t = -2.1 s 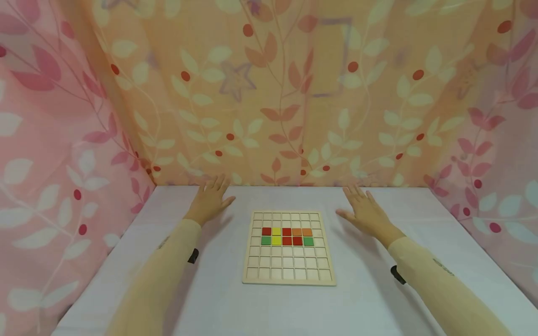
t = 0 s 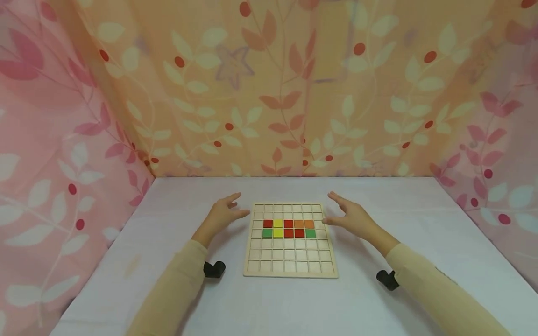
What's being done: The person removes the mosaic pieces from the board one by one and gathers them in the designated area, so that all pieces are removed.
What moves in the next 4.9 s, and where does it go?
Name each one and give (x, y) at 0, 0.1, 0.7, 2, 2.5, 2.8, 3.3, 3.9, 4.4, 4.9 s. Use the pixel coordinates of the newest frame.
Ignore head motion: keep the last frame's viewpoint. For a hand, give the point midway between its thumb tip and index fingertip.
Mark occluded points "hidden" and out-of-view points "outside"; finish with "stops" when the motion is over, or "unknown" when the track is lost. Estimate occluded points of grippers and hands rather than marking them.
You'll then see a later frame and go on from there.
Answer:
left hand: (243, 203) (242, 205) (246, 212) (249, 227) stops
right hand: (326, 207) (324, 208) (319, 212) (316, 220) (311, 222) stops

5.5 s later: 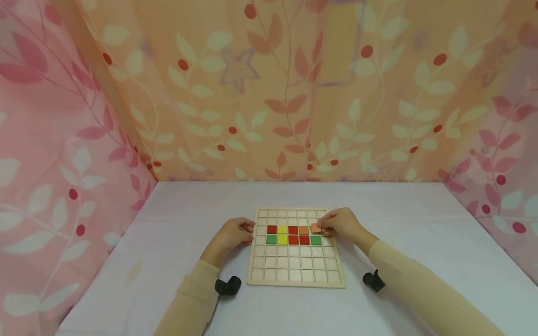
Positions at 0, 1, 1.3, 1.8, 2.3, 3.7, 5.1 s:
orange square tile: (316, 228) (344, 228) (347, 228) (349, 228) (348, 228) (347, 229) hidden
right hand: (318, 226) (348, 226) (350, 226) (350, 227) (350, 227) (350, 230) (324, 228)

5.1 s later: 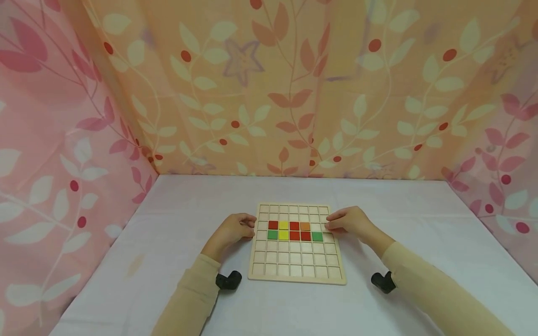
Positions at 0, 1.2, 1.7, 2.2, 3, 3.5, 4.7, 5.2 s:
orange square tile: (305, 227) (305, 227) (304, 227) (304, 226) (305, 227) (305, 226) (322, 223) (336, 223)
right hand: (326, 225) (307, 224) (306, 225) (307, 225) (307, 224) (307, 225) (323, 221) (339, 222)

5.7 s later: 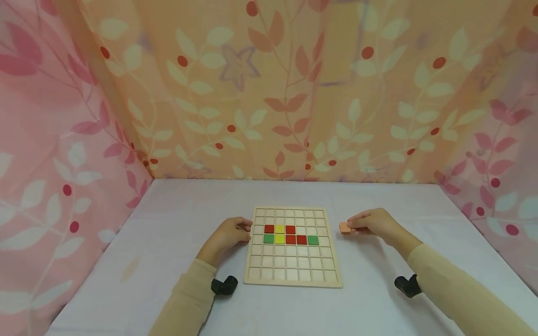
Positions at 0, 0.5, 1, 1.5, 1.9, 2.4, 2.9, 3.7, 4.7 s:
orange square tile: (345, 227) (352, 224) (360, 224) (360, 226) (360, 228) (360, 229) (361, 228) (360, 229) hidden
right hand: (349, 225) (355, 222) (361, 222) (363, 225) (364, 227) (363, 228) (363, 227) (364, 228) (325, 217)

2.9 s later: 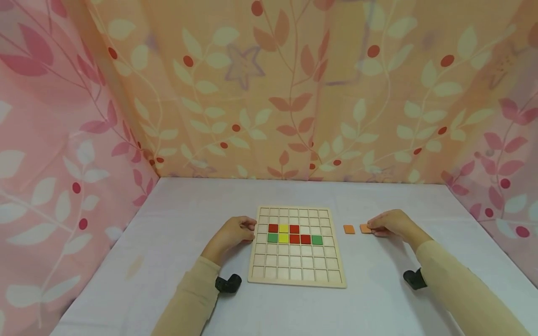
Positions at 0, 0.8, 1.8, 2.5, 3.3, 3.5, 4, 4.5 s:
right hand: (368, 228) (368, 228) (329, 217) (310, 221) (299, 226) stops

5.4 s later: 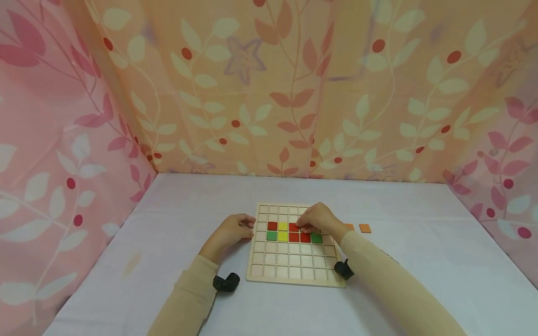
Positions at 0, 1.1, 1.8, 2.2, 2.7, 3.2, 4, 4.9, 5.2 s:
red square tile: (293, 227) (294, 227) (302, 224) (319, 223) (338, 222) (356, 223) (375, 226) (380, 227) (381, 228)
right hand: (295, 225) (294, 224) (303, 221) (320, 220) (339, 219) (358, 221) (376, 224) (382, 225) (383, 226)

